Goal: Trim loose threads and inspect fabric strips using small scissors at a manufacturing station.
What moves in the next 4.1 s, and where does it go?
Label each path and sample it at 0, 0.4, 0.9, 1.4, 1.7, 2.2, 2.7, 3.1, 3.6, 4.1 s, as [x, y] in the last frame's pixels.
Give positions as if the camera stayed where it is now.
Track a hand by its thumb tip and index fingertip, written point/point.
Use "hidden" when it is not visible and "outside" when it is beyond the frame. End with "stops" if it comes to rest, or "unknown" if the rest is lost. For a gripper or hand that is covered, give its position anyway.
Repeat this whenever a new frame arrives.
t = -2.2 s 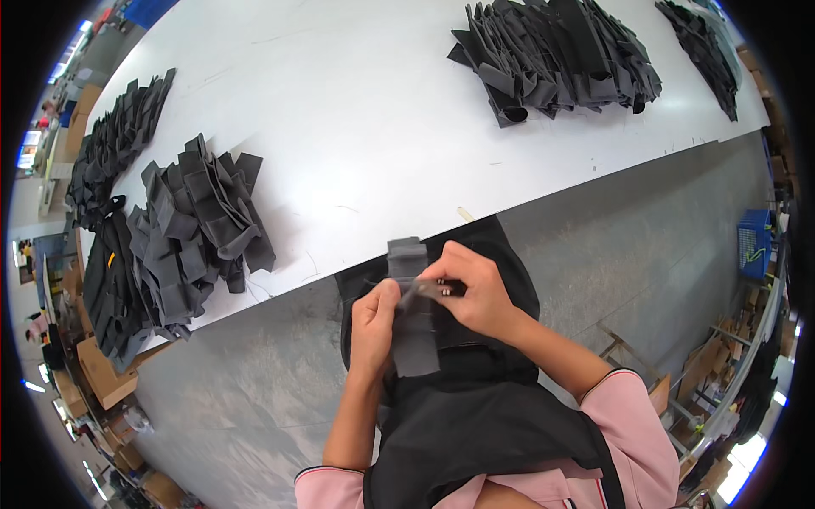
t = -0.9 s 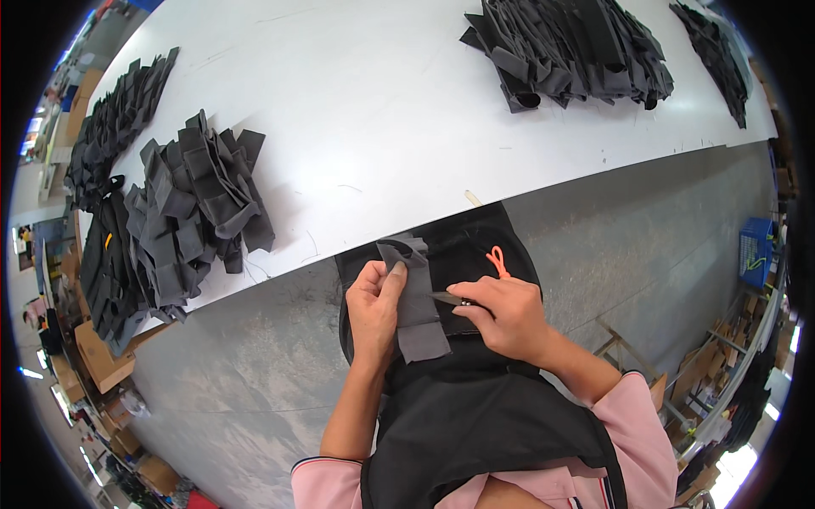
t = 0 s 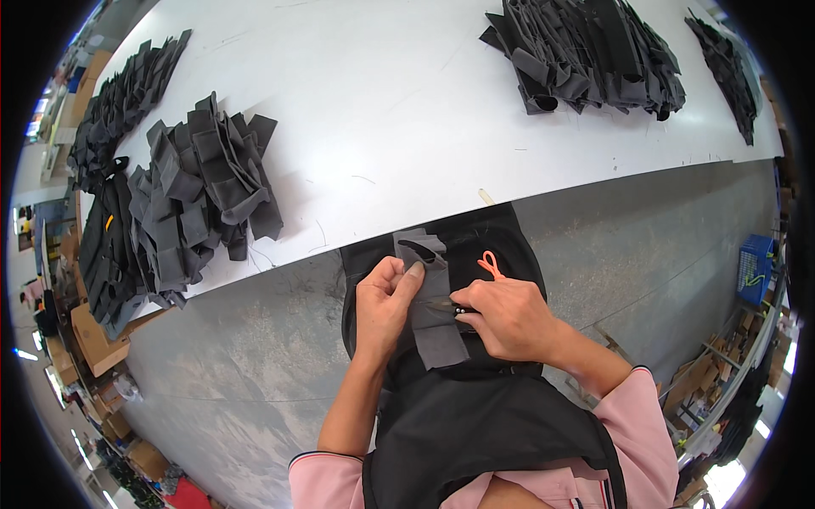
small black thread snips with orange cord: [453, 308] [463, 300] [476, 289] [449, 279] [472, 225] [529, 45] [502, 39] [481, 82] [477, 122] [473, 157]
dark gray sewn fabric strip: [429, 299] [431, 300] [421, 275] [418, 260] [387, 234] [164, 221] hidden hidden hidden hidden
dark gray sewn fabric strip: hidden hidden hidden hidden hidden [525, 65] [509, 49] [446, 52] [470, 95] [460, 166]
left hand: [419, 264]/[414, 281] [421, 265]/[416, 283] [391, 253]/[408, 257] [388, 246]/[398, 239] [353, 229]/[357, 224] [148, 228]/[149, 226] [205, 136]/[197, 119] [410, 68]/[468, 69] [482, 157]/[476, 120] [445, 194]/[445, 183]

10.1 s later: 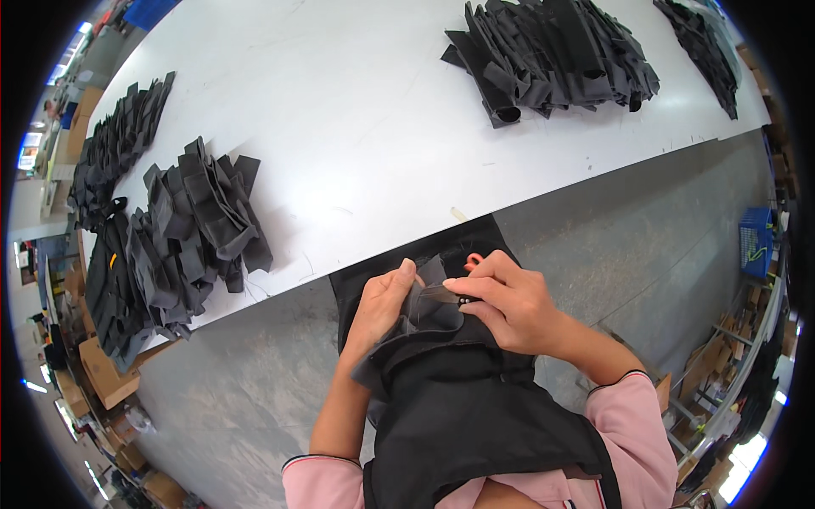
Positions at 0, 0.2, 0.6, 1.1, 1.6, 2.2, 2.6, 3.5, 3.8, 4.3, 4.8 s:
small black thread snips with orange cord: [453, 296] [451, 297] [436, 310] [432, 317] [429, 317] [436, 313] [428, 318] [450, 296] [480, 328] [447, 270] [429, 286]
dark gray sewn fabric strip: [418, 324] [413, 327] [403, 336] [400, 339] [401, 341] [400, 338] [402, 340] [413, 322] [449, 268] [400, 259] [387, 255]
left hand: [407, 258]/[422, 295] [400, 258]/[420, 296] [402, 263]/[419, 300] [408, 267]/[424, 302] [412, 269]/[427, 304] [410, 269]/[422, 304] [409, 270]/[427, 304] [404, 274]/[420, 292] [421, 300]/[417, 265] [419, 303]/[396, 264] [411, 290]/[374, 261]
right hand: [468, 303]/[453, 283] [468, 303]/[450, 285] [462, 299]/[446, 298] [462, 306]/[444, 307] [454, 311]/[438, 307] [458, 304]/[445, 302] [455, 307]/[443, 304] [457, 308]/[442, 288] [473, 293]/[463, 293] [455, 285]/[440, 266] [461, 302]/[439, 279]

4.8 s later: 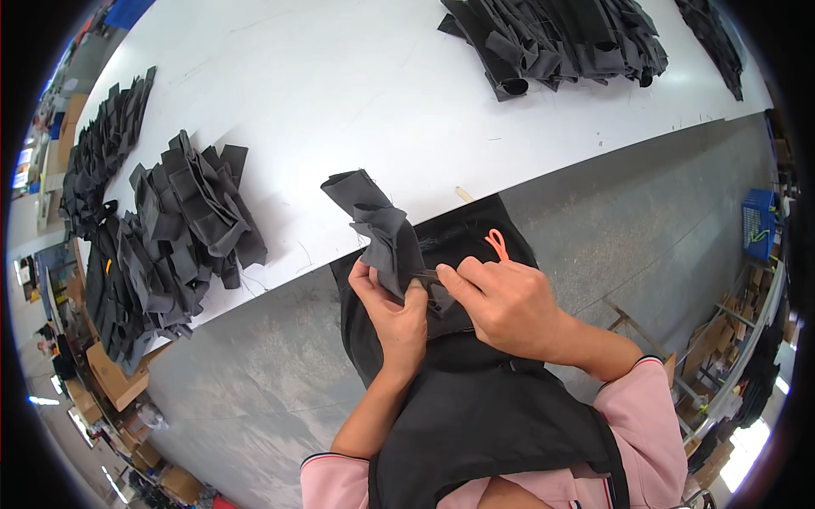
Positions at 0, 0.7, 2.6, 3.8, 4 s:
small black thread snips with orange cord: [436, 276] [442, 273] [430, 312] [421, 290] [413, 289]
dark gray sewn fabric strip: [388, 242] [393, 236] [368, 250] stops
left hand: [416, 279]/[375, 249] [419, 279]/[378, 246] [327, 255]/[382, 226] unknown
right hand: [470, 292]/[447, 269] [467, 290]/[453, 267] [439, 318]/[433, 303] [430, 297]/[424, 280] [426, 294]/[418, 279]

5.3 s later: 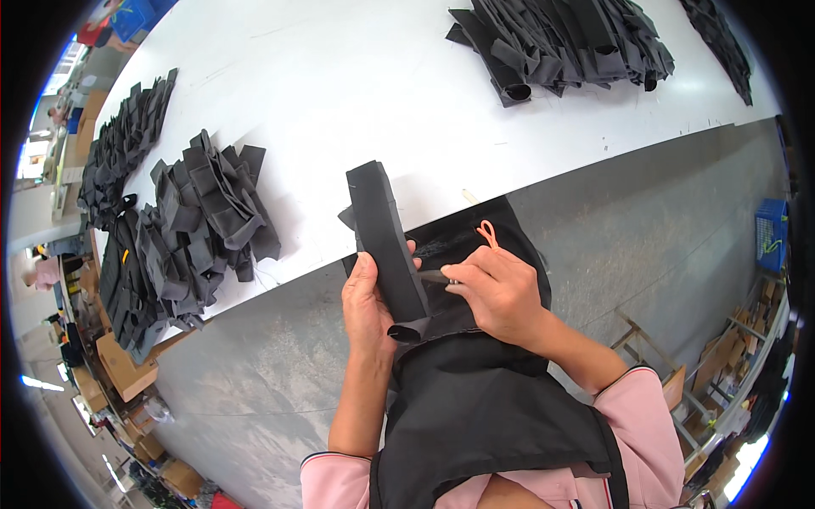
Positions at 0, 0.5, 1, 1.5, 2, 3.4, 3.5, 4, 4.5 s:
small black thread snips with orange cord: [446, 277] [427, 288] [410, 308] [426, 305] [440, 293] [421, 246] [423, 247] [446, 224] [442, 190]
dark gray sewn fabric strip: [387, 248] [382, 261] [389, 265] [383, 264] [383, 255] [407, 267] [409, 269] [412, 301] [422, 260]
left hand: [359, 251]/[387, 237] [380, 258]/[395, 264] [392, 266]/[402, 286] [384, 268]/[392, 285] [360, 257]/[400, 244] [397, 269]/[420, 259] [398, 270]/[422, 261] [388, 259]/[415, 225] [429, 254]/[432, 224]
right hand: [458, 287]/[453, 271] [432, 298]/[430, 280] [416, 314]/[414, 297] [419, 314]/[420, 293] [425, 311]/[421, 284] [436, 253]/[425, 233] [437, 254]/[426, 235] [423, 235]/[422, 226] [426, 214]/[433, 217]

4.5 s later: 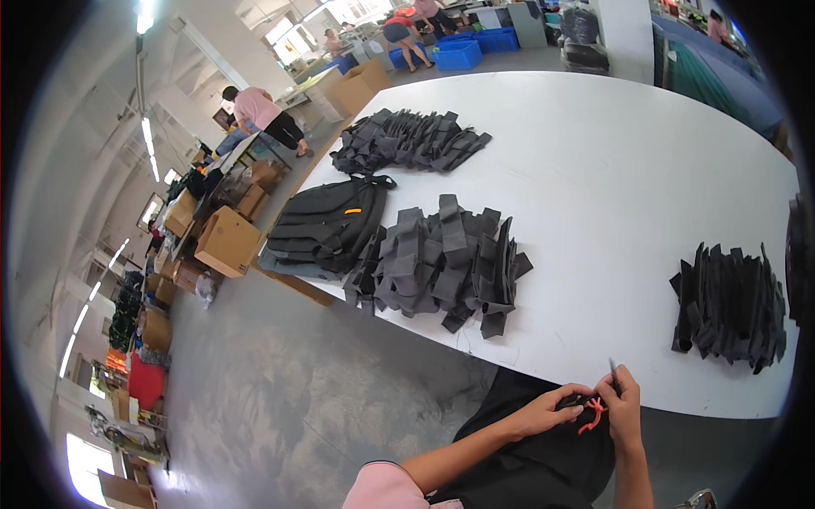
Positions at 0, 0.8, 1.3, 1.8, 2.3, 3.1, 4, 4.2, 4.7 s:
small black thread snips with orange cord: [615, 378] [598, 400] [596, 399] [598, 397] [607, 393] [591, 417] [583, 414] [584, 415] [588, 423]
dark gray sewn fabric strip: [573, 410] [559, 375] [563, 382] [564, 385] [565, 391] [556, 408] [556, 412] stops
left hand: [581, 409]/[591, 394] [565, 394]/[570, 369] [566, 399]/[573, 374] [565, 403]/[574, 379] [571, 404]/[568, 372] [569, 402]/[568, 401] [570, 415]/[567, 406] stops
right hand: [597, 385]/[600, 390] [589, 404]/[605, 392] [588, 404]/[603, 391] [592, 401]/[604, 389] [599, 398]/[601, 389] [589, 420]/[601, 406] [584, 422]/[591, 410] [585, 423]/[594, 411] [582, 428]/[591, 416]

